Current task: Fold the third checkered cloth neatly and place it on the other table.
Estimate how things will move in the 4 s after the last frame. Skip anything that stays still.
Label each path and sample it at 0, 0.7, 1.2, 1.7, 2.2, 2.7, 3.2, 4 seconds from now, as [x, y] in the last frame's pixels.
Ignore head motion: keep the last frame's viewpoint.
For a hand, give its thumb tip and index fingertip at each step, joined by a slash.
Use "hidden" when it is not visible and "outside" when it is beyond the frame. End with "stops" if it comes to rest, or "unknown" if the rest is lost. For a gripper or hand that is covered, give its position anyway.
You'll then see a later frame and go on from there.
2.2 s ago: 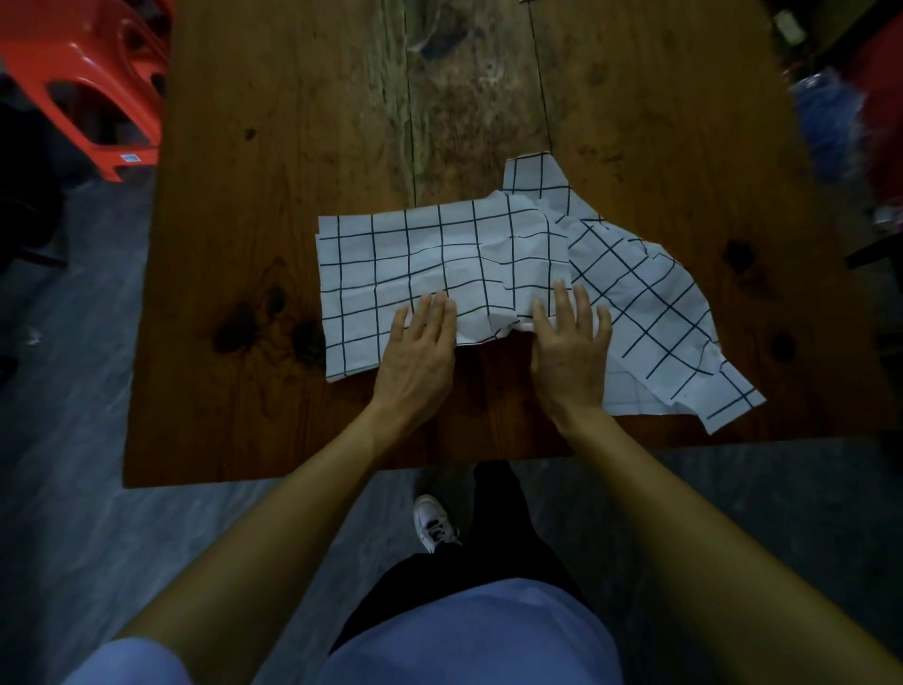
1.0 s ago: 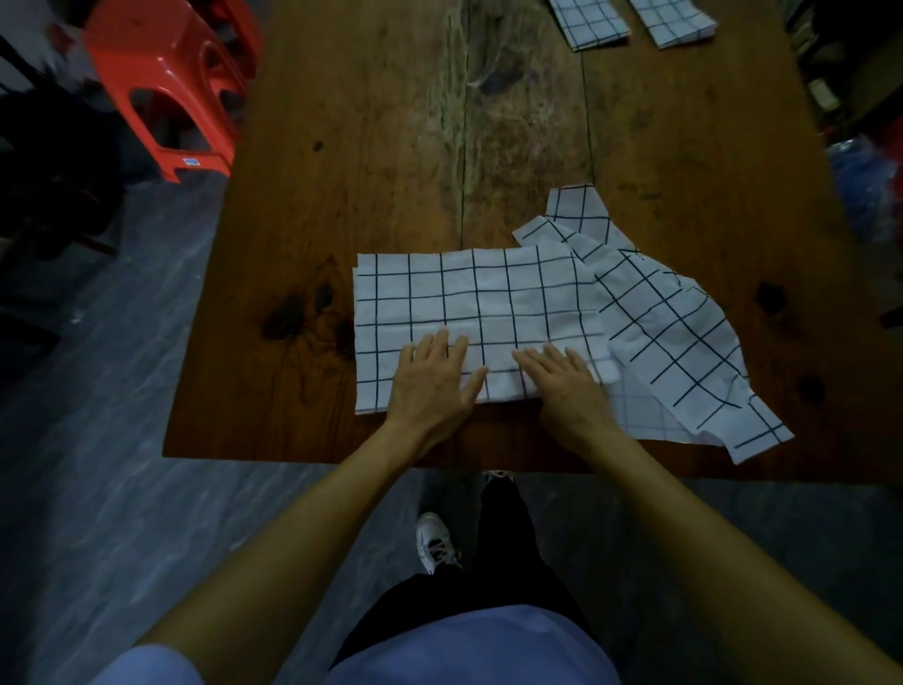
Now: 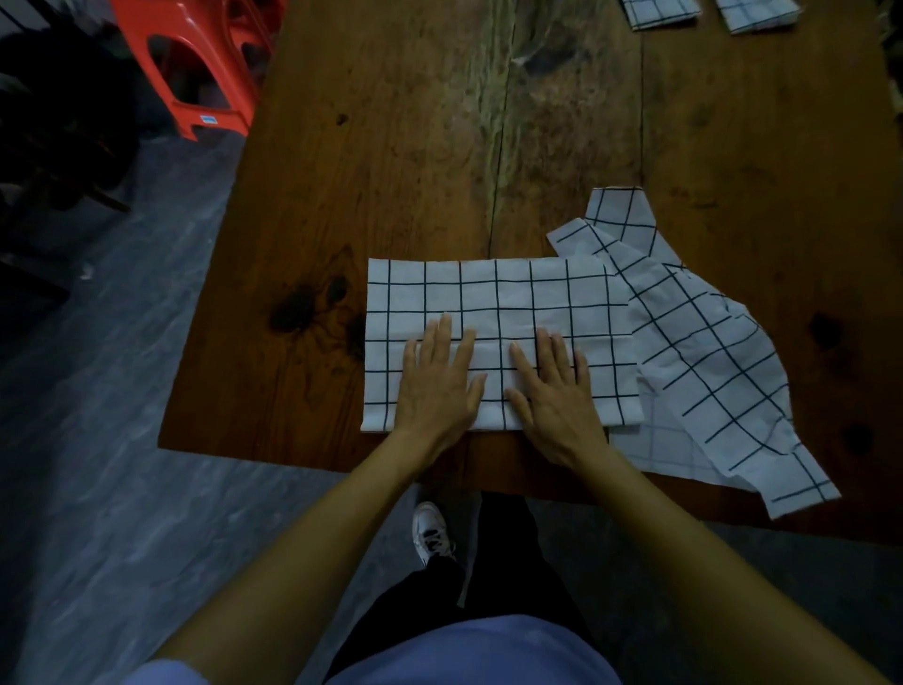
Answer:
left hand: [483, 373]/[468, 324] [476, 379]/[451, 329] [477, 365]/[460, 323] [481, 363]/[467, 321] [451, 376]/[428, 327] [494, 376]/[481, 327] [444, 377]/[425, 327] [471, 395]/[458, 344]
right hand: [509, 385]/[520, 339] [517, 371]/[535, 323] [489, 352]/[491, 313] [545, 357]/[561, 314] [545, 357]/[560, 314] [545, 358]/[560, 316] [460, 362]/[458, 323] [525, 370]/[532, 327]

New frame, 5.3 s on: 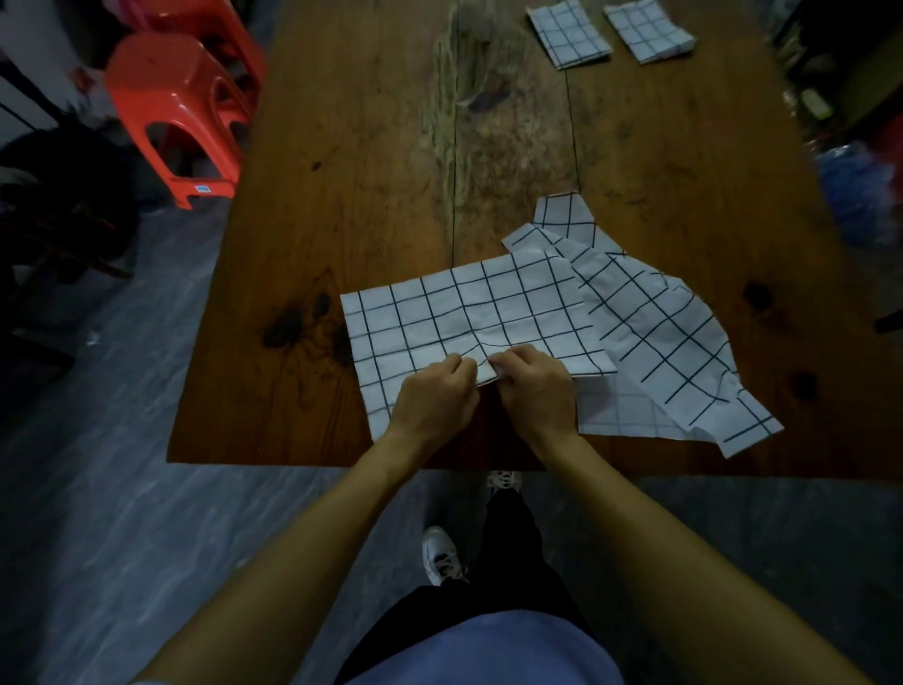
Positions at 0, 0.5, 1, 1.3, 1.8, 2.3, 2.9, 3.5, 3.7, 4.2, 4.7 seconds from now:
white checkered cloth: [473, 325] [487, 369] [505, 343] [521, 366] [535, 314] [533, 341] [524, 305] [539, 301] [544, 297] [574, 318] [586, 300]
left hand: [472, 385]/[467, 384] [464, 304]/[472, 262] [498, 290]/[495, 293] [526, 293]/[519, 289] [508, 296]/[482, 279] [531, 263]/[524, 263] [460, 191]/[470, 187] [432, 182]/[437, 182] [437, 181]/[440, 177] [561, 209]/[559, 209] [498, 267]/[497, 265]
right hand: [499, 368]/[495, 360] [533, 307]/[511, 287] [601, 256]/[582, 236] [573, 267]/[568, 265] [581, 226]/[578, 228] [587, 243]/[587, 233] [619, 239]/[617, 232] [624, 232]/[625, 205] [631, 225]/[633, 198] [604, 197]/[594, 189] [676, 145]/[660, 170]

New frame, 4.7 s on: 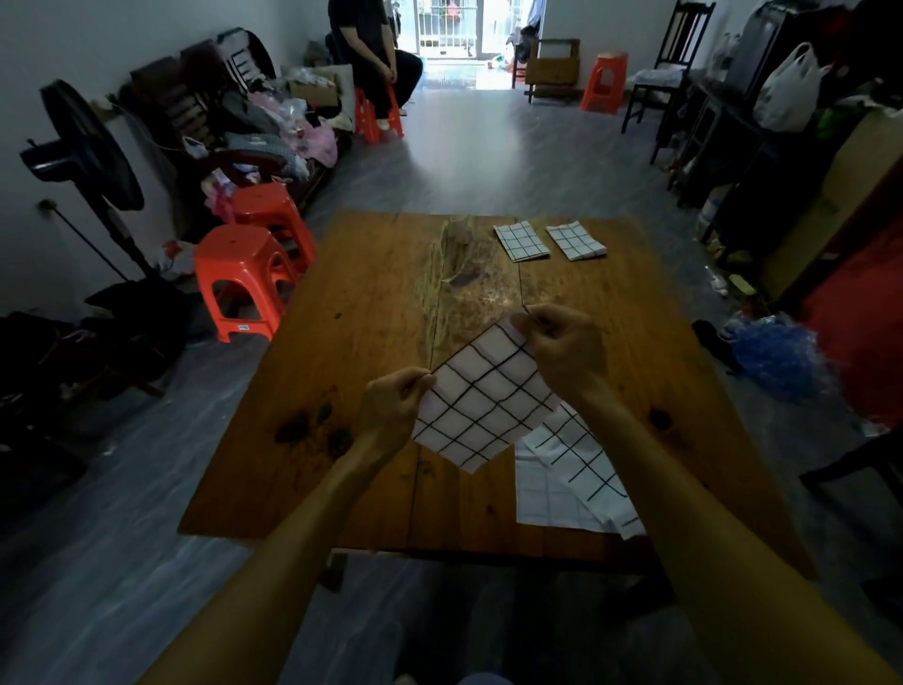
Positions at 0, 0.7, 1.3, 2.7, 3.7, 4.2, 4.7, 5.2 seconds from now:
white checkered cloth: [483, 395] [479, 391] [514, 377] [480, 355] [503, 339] [494, 389] [501, 385] [502, 379]
left hand: [433, 375]/[435, 375] [461, 352]/[465, 350] [478, 369]/[471, 356] [450, 321]/[447, 318] [447, 329]/[449, 321] [442, 347]/[466, 348] [493, 328]/[499, 312] [483, 310]/[484, 309]
right hand: [514, 315]/[512, 326] [495, 321]/[491, 319] [535, 304]/[532, 301] [604, 317]/[584, 316] [557, 345]/[556, 336] [560, 336]/[548, 327] [516, 349]/[511, 344] [524, 340]/[520, 339]

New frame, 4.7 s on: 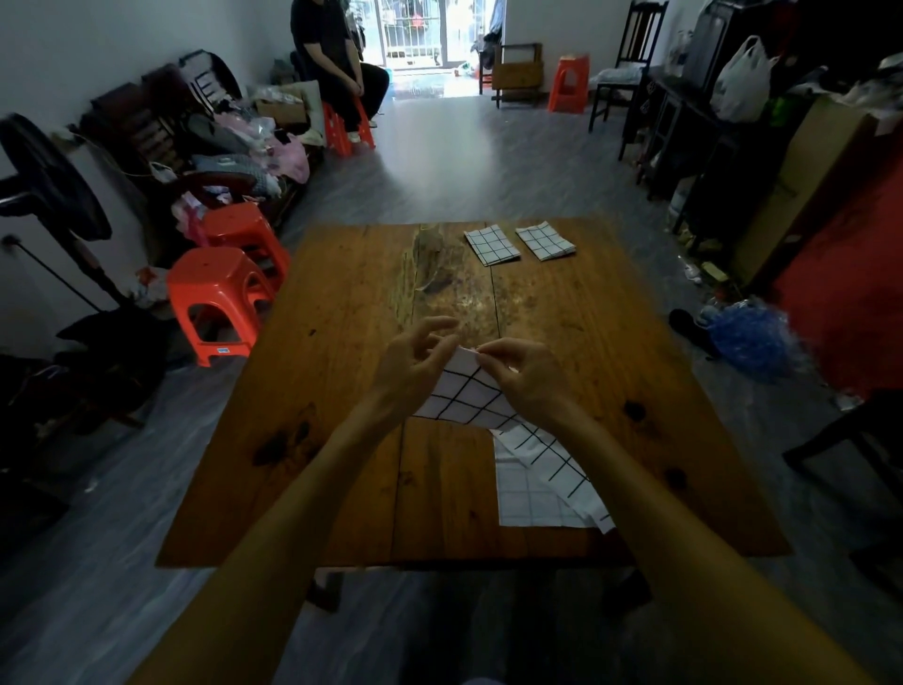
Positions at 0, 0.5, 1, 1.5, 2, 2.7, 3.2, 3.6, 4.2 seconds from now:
white checkered cloth: [466, 391] [466, 385] [469, 379] [495, 364] [473, 371] [483, 399] [473, 370] [486, 396] [476, 385]
left hand: [452, 336]/[458, 319] [441, 318]/[442, 317] [436, 315]/[438, 314] [455, 347]/[453, 346] [439, 335]/[439, 320] [483, 339]/[481, 336] [446, 304]/[445, 300] [480, 346]/[484, 346] [460, 316]/[462, 316]
right hand: [478, 354]/[473, 350] [485, 345]/[481, 344] [513, 367]/[513, 360] [516, 338]/[508, 338] [506, 331]/[497, 330] [475, 350]/[470, 350] [509, 367]/[507, 377] [497, 371]/[493, 355] [531, 397]/[525, 413]

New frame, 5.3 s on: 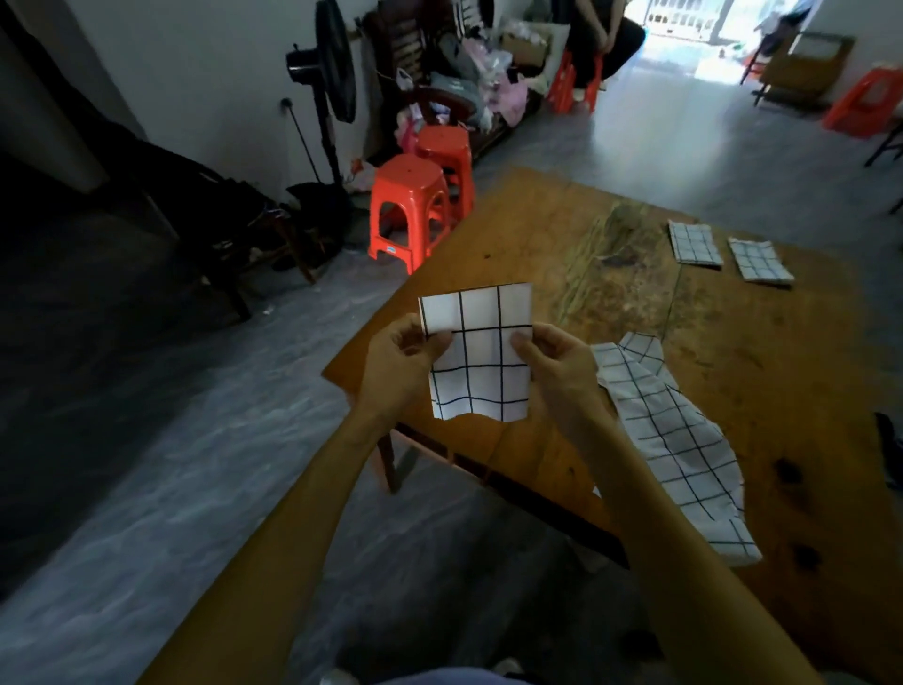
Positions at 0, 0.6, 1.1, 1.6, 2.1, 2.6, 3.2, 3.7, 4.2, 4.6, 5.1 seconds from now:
white checkered cloth: [478, 353] [159, 391] [0, 371] [29, 233] [104, 148] [193, 109] [343, 86] [425, 75] [496, 55] [566, 62] [630, 79]
left hand: [453, 334]/[451, 320] [94, 397]/[94, 396] outside outside [63, 132]/[62, 128] [168, 88]/[169, 83] [326, 66]/[327, 61] [412, 60]/[415, 57] [487, 37]/[491, 35] [557, 42]/[562, 38] [630, 59]/[635, 56]
right hand: [511, 335]/[506, 328] [152, 367]/[169, 379] outside/[9, 358] [30, 214]/[33, 190] [109, 134]/[92, 110] [184, 88]/[195, 76] [345, 70]/[357, 62] [428, 59]/[437, 50] [501, 44]/[511, 37] [572, 58]/[584, 54] [635, 78]/[648, 76]

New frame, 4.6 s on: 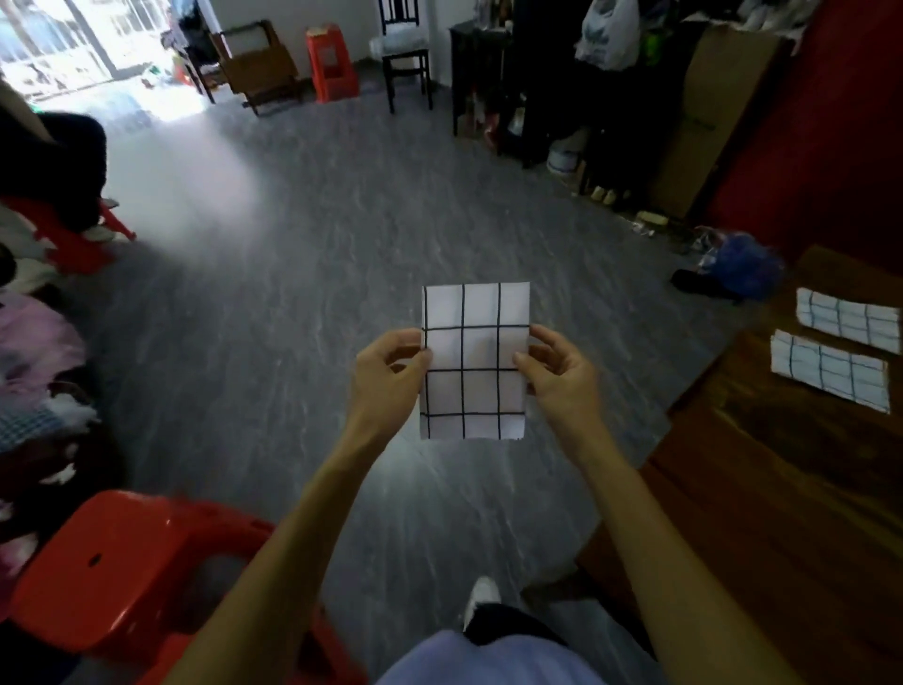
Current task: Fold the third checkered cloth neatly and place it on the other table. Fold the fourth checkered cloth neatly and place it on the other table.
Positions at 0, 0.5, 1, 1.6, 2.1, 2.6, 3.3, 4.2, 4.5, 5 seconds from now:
white checkered cloth: [474, 360] [535, 268] [643, 265] [814, 391] [801, 440] [799, 439] [799, 439] hidden hidden hidden
left hand: [426, 352]/[428, 338] [503, 243]/[510, 233] [628, 233]/[636, 230] [827, 358]/[840, 357] [839, 408]/[852, 416] outside outside unknown
right hand: [515, 354]/[524, 327] [566, 268]/[580, 250] [661, 270]/[684, 262] [839, 410]/[873, 410] [813, 451]/[838, 490] outside outside unknown

